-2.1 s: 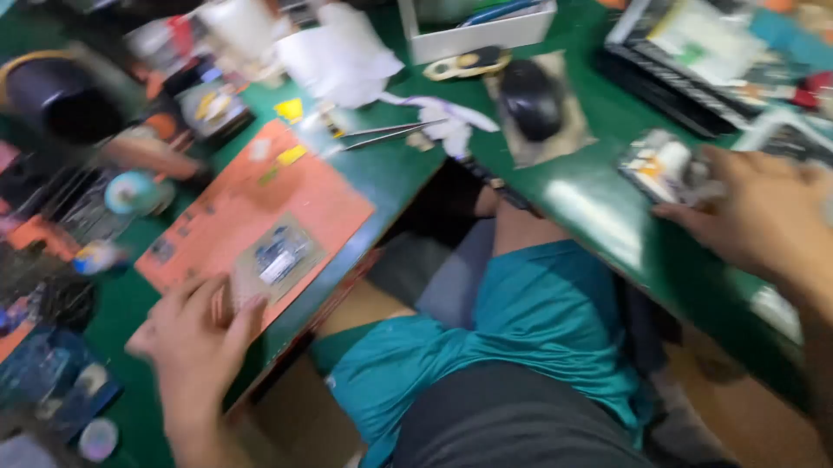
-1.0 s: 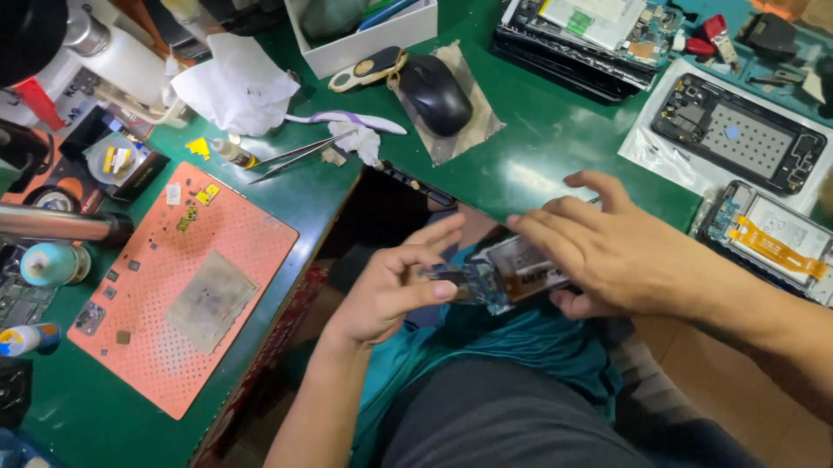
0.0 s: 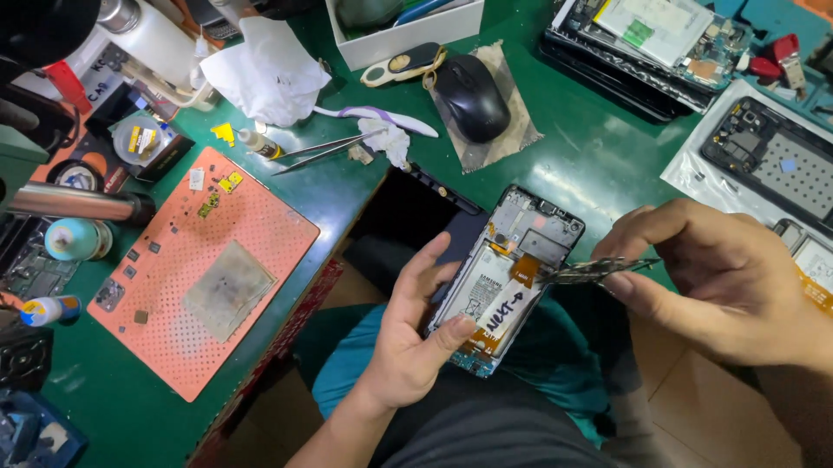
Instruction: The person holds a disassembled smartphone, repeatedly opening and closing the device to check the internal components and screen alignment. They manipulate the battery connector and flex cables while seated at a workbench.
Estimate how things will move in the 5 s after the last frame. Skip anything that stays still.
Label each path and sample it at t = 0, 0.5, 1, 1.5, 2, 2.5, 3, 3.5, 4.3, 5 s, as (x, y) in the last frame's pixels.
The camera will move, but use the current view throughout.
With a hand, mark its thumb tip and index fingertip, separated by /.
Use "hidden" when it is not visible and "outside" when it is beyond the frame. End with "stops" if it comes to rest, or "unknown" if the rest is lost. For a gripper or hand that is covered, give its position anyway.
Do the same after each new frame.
disassembled smartphone with labelled flex cable: (505, 281) (477, 347) (474, 400) (469, 409) (469, 413) (466, 416) (470, 414) (473, 415) (466, 418) (459, 386)
blue phone motherboard: (601, 269) (584, 256) (567, 304) (505, 339) (489, 360) (484, 369) (486, 361) (488, 363) (482, 360) hidden
left hand: (468, 319)/(440, 239) (477, 380)/(475, 299) (460, 411)/(472, 354) (432, 389)/(432, 413) (427, 389)/(427, 413) (424, 389)/(428, 412) (435, 388)/(447, 402) (440, 385)/(452, 401) (452, 383)/(442, 392) (449, 398)/(452, 374)
right hand: (622, 282)/(618, 263) (609, 262)/(604, 238) (545, 339)/(533, 295) (519, 359)/(495, 333) (508, 378)/(502, 360) (501, 386)/(493, 369) (498, 361)/(499, 353) (498, 365)/(505, 361) (487, 379)/(477, 354) (483, 388)/(473, 364)

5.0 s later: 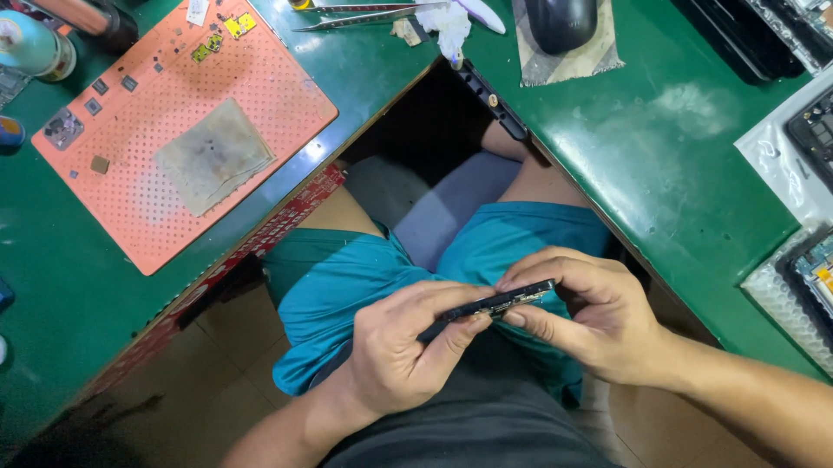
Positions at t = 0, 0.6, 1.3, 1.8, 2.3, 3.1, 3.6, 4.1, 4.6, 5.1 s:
disassembled smartphone with labelled flex cable: (488, 309) (506, 318) (509, 318) (512, 318) (496, 282) (481, 264) (484, 269) (482, 316) (476, 374) (484, 376)
blue phone motherboard: hidden hidden hidden hidden (467, 255) (450, 254) (454, 257) (439, 293) hidden hidden
left hand: (480, 318)/(486, 293) (489, 334)/(494, 305) (495, 333)/(497, 307) (499, 329)/(502, 307) (456, 276)/(455, 264) (447, 290)/(429, 214) (454, 290)/(435, 217) (462, 347)/(460, 312) (460, 359)/(465, 343) (475, 357)/(479, 343)
right hand: (512, 319)/(505, 291) (517, 327)/(509, 300) (518, 326)/(513, 305) (515, 331)/(520, 307) (500, 338)/(510, 229) (492, 316)/(475, 290) (493, 310)/(480, 288) (508, 365)/(470, 309) (488, 373)/(455, 329) (492, 368)/(478, 339)

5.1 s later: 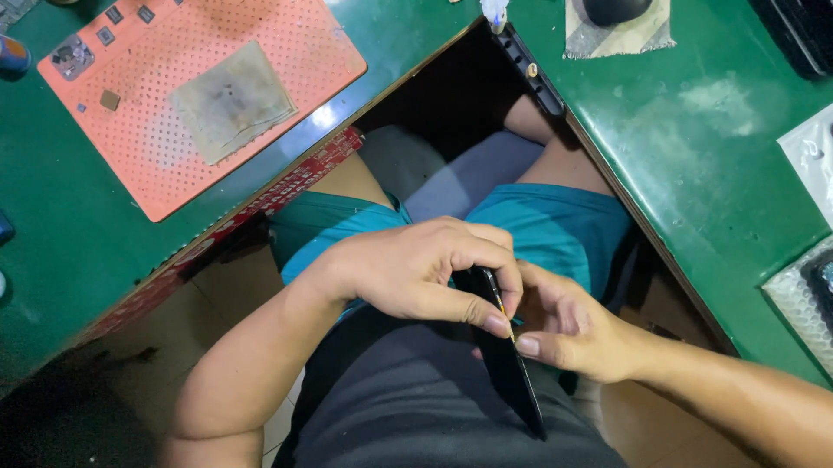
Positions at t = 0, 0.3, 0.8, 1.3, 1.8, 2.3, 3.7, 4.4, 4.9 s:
left hand: (503, 330)/(507, 316) (503, 331)/(507, 318) (504, 337)/(510, 321) (505, 340)/(509, 327) (505, 343)/(509, 331) (505, 344)/(509, 332) stops
right hand: (516, 343)/(499, 315) (516, 344)/(509, 321) (518, 346)/(509, 325) (518, 350)/(506, 324) (517, 354)/(511, 327) (516, 354)/(515, 327) (519, 356)/(520, 331) (519, 358)/(513, 330) (517, 355)/(522, 338)

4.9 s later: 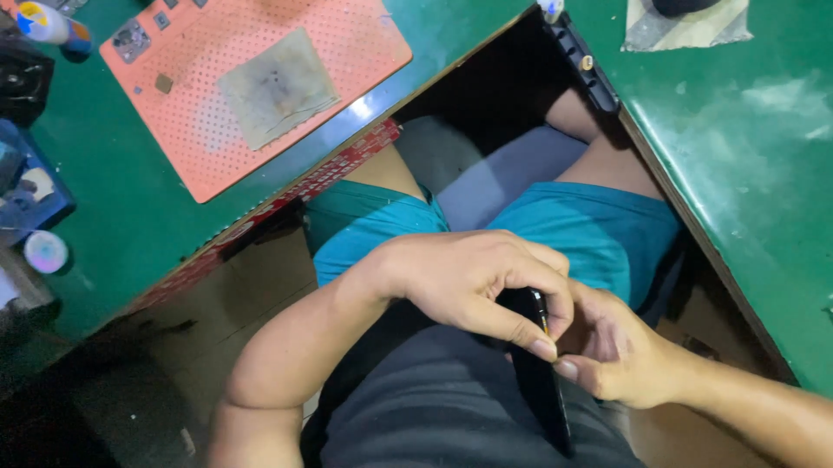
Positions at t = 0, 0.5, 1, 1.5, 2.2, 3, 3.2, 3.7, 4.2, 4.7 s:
disassembled smartphone with labelled flex cable: (541, 371) (552, 363) (583, 189) (602, 180) (703, 145) (648, 126) (648, 124) (645, 125) (650, 124) (654, 120)
blue phone motherboard: hidden hidden hidden hidden (602, 122) (570, 111) (570, 111) (568, 110) (564, 109) hidden
left hand: (549, 355)/(553, 343) (554, 344)/(561, 327) (510, 150)/(522, 137) (539, 189)/(537, 130) (582, 105)/(611, 104) (578, 106)/(576, 101) (578, 104)/(570, 97) (577, 103)/(562, 99) (578, 98)/(578, 93) (567, 98)/(593, 80)
right hand: (557, 360)/(562, 342) (566, 353)/(556, 326) (663, 207)/(604, 180) (799, 156)/(614, 165) (740, 193)/(731, 144) (687, 172)/(690, 138) (689, 175)/(692, 141) (687, 174)/(693, 139) (699, 165)/(690, 132) (698, 161)/(732, 95)

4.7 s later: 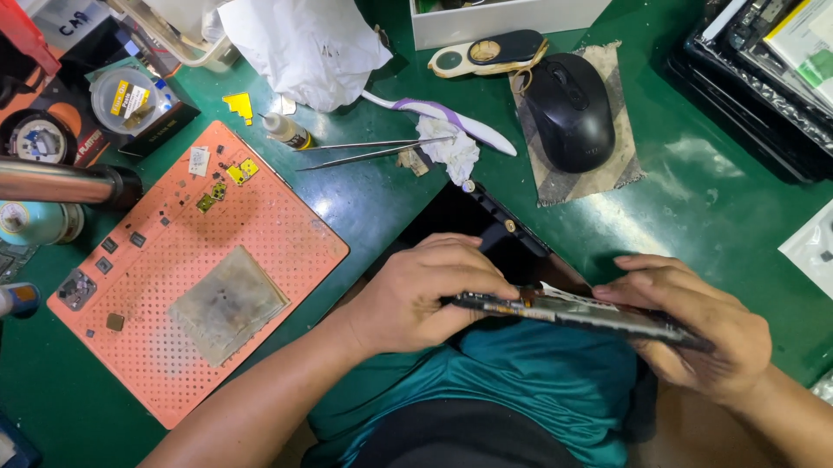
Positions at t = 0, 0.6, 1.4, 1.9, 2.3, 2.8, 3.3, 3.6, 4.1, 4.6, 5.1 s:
disassembled smartphone with labelled flex cable: (577, 316) (557, 267) (559, 273) (562, 318) (554, 324) (553, 328) (562, 327) (563, 327) (567, 289) (560, 334) (558, 330)
blue phone motherboard: hidden hidden hidden (478, 313) (477, 321) (475, 334) (481, 321) (479, 322) (477, 328) (475, 335) (475, 327)
left hand: (494, 302)/(511, 293) (497, 276)/(507, 250) (500, 284)/(496, 275) (482, 307)/(489, 288) (463, 290)/(492, 292) (485, 323)/(497, 311) (473, 294)/(498, 301) (475, 297)/(501, 305) (497, 303)/(491, 279) (488, 329)/(502, 312) (497, 326)/(504, 306)
right hand: (629, 338)/(639, 285) (668, 259)/(633, 215) (619, 306)/(617, 244) (624, 349)/(617, 321) (620, 352)/(617, 329) (612, 364)/(610, 327) (623, 337)/(614, 317) (625, 337)/(613, 318) (601, 326)/(614, 285) (618, 353)/(644, 306) (627, 352)/(643, 321)

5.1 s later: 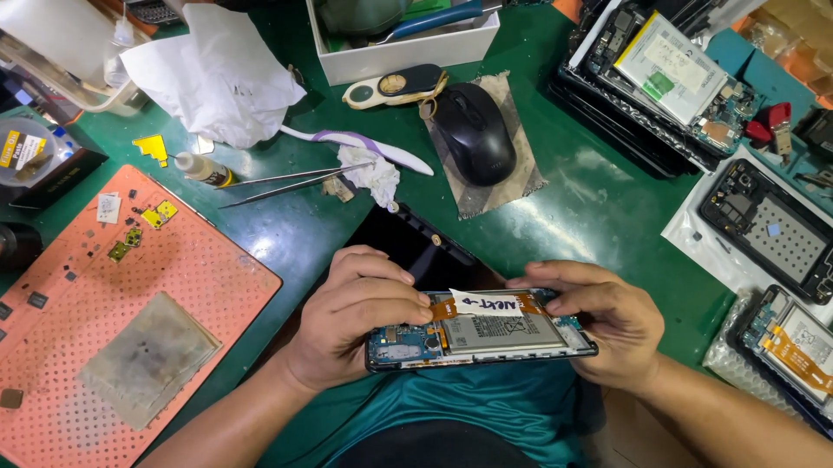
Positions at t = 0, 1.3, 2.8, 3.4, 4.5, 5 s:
left hand: (421, 333)/(426, 313) (402, 325)/(390, 299) (403, 334)/(408, 312) (404, 332)/(404, 323) stops

